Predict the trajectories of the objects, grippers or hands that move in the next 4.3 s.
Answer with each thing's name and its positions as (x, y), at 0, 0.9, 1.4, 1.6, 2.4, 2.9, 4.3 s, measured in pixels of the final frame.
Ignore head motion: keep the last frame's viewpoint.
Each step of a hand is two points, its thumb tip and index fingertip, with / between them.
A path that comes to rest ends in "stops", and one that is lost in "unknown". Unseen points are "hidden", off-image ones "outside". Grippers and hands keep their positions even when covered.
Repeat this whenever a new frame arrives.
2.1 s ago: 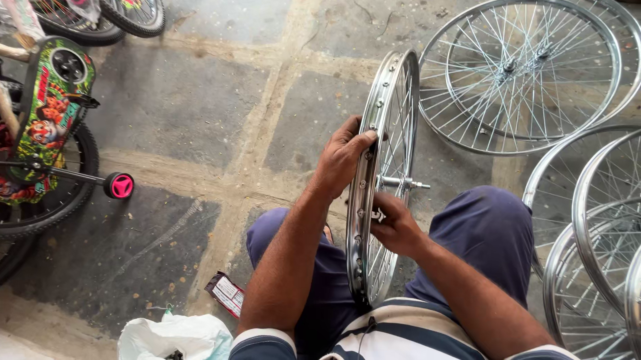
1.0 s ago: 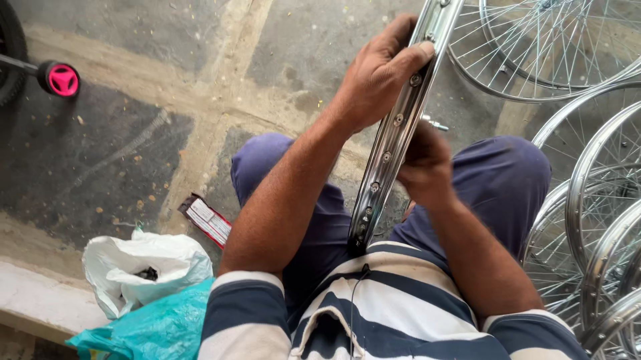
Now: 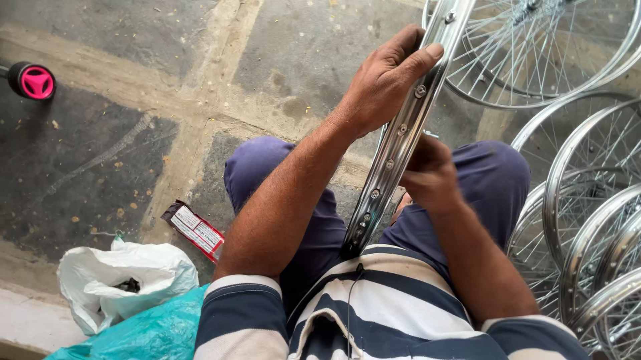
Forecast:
chrome spoked bicycle wheel: (406, 122) (400, 129) (424, 122) (420, 124) (414, 134) stops
left hand: (430, 51)/(435, 57) (431, 39)/(431, 33) (436, 63)/(443, 51) (428, 67)/(438, 53) (428, 31)/(454, 41) (430, 27)/(438, 68) (432, 46)/(435, 5)
right hand: (402, 180)/(406, 142) (395, 186)/(394, 154) (411, 166)/(418, 150) (402, 153)/(395, 148) (407, 182)/(407, 148) (409, 179)/(410, 148) (401, 173)/(399, 161)

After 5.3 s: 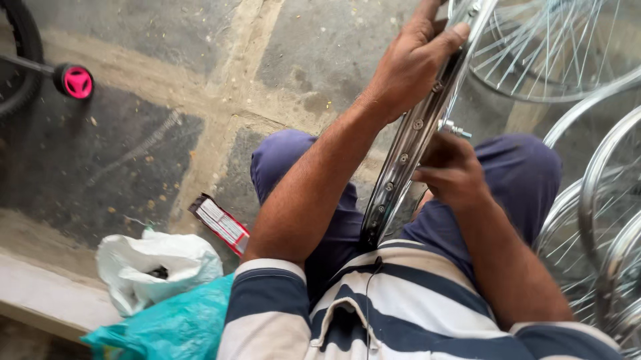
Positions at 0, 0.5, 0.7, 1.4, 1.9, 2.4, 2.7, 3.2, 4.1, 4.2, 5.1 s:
chrome spoked bicycle wheel: (423, 120) (433, 120) (432, 119) (435, 119) (430, 118) (435, 98) (428, 116) (434, 117) (429, 124) (426, 128) (432, 120)
left hand: (459, 28)/outside (474, 27)/outside (471, 28)/outside (474, 30)/outside (471, 26)/outside (449, 35)/outside (419, 51)/(440, 14) (415, 54)/(438, 19) (459, 57)/(465, 48) (463, 57)/(465, 56) (474, 45)/(476, 38)
right hand: (410, 174)/(410, 151) (416, 171)/(412, 145) (424, 175)/(420, 144) (416, 172)/(416, 138) (422, 176)/(413, 146) (436, 143)/(440, 129) (410, 136)/(403, 125) (386, 150)/(395, 132) (417, 182)/(408, 146) (423, 177)/(411, 147) (421, 171)/(420, 145)

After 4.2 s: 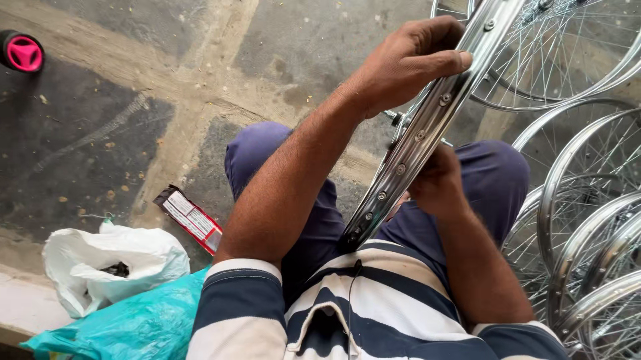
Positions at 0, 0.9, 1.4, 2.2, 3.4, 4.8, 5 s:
chrome spoked bicycle wheel: (425, 126) (430, 118) (413, 124) (418, 120) (426, 104) (409, 110) (411, 124)
left hand: (467, 56)/(466, 55) (478, 45)/(478, 38) (462, 19)/outside (445, 47)/(452, 34) (460, 37)/(469, 12) (422, 50)/(436, 11) (423, 55)/(438, 19)
right hand: (420, 176)/(409, 146) (417, 170)/(418, 143) (417, 171)/(410, 152) (396, 168)/(396, 141) (412, 159)/(413, 133) (407, 137)/(400, 124) (393, 158)/(394, 136)

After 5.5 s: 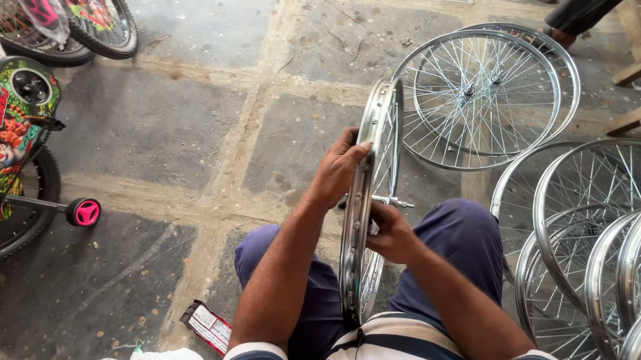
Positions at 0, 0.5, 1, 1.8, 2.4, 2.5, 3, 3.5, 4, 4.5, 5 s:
chrome spoked bicycle wheel: (372, 200) (375, 182) (370, 186) (361, 186) (371, 191) (373, 193) (371, 191) (365, 180) (367, 184) stops
left hand: (364, 143)/(372, 136) (370, 136)/(377, 129) (373, 129)/(380, 118) (372, 107)/(374, 88) (377, 130)/(383, 128) (382, 130)/(388, 132) (380, 134)/(381, 126) (371, 126)/(372, 111) (373, 128)/(376, 112) (374, 127)/(377, 111) (370, 125)/(371, 112)
right hand: (362, 236)/(357, 215) (374, 230)/(370, 206) (376, 228)/(368, 201) (361, 229)/(365, 215) (380, 200)/(375, 194) (381, 201)/(373, 195) (373, 218)/(369, 198) (371, 223)/(367, 199) (375, 219)/(370, 201) (367, 216)/(362, 197) (382, 210)/(376, 193)

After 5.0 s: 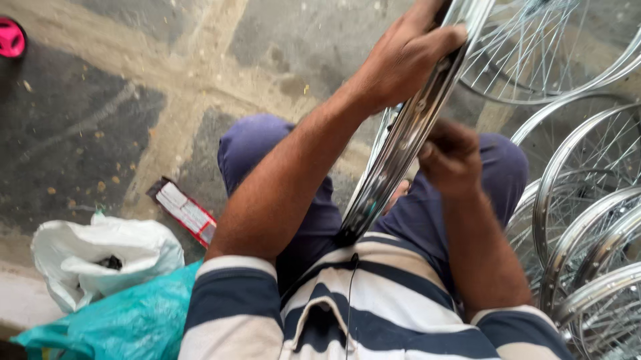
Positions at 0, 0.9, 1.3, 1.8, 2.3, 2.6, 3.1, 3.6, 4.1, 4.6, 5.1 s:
small metal spoke wrench: hidden hidden hidden (395, 192) (420, 161) hidden hidden hidden hidden hidden hidden
left hand: (454, 30)/(457, 9) (451, 32)/(457, 46) (447, 36)/(453, 44) outside/(448, 12) (444, 42)/(454, 39) (431, 52)/(437, 52) (449, 39)/(454, 40) (454, 34)/(458, 38) (464, 35)/(463, 45) (465, 40)/(468, 50) (467, 9)/outside
right hand: (421, 150)/(420, 128) (374, 186)/(367, 176) (362, 196)/(363, 177) (379, 200)/(380, 190) (404, 167)/(407, 152) (395, 172)/(394, 157) (400, 171)/(403, 132) (405, 173)/(404, 139) (411, 167)/(417, 135) (411, 177)/(411, 148) (414, 161)/(411, 148)

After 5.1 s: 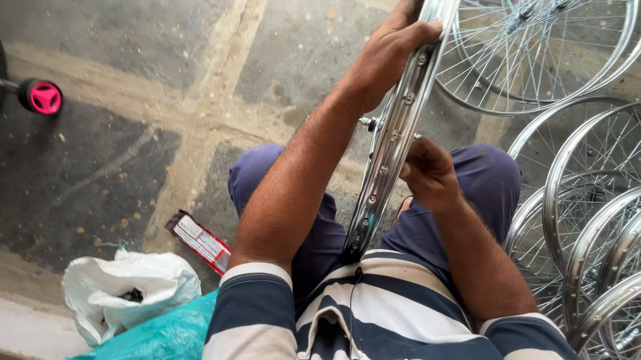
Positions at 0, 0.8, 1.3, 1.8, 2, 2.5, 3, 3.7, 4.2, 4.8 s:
left hand: (432, 27)/outside (413, 48)/(414, 57) (414, 59)/(414, 65) (417, 63)/(413, 61) (426, 50)/(427, 46) (408, 35)/(418, 53) (415, 44)/(420, 62) (423, 42)/(429, 54) (426, 39)/(427, 56) (417, 31)/(409, 10)
right hand: (405, 168)/(400, 157) (382, 175)/(382, 154) (379, 178)/(380, 154) (402, 167)/(398, 157) (391, 173)/(394, 143) (393, 180)/(387, 149) (391, 171)/(389, 147) (394, 171)/(395, 153) (399, 175)/(399, 147) (389, 176)/(392, 155)

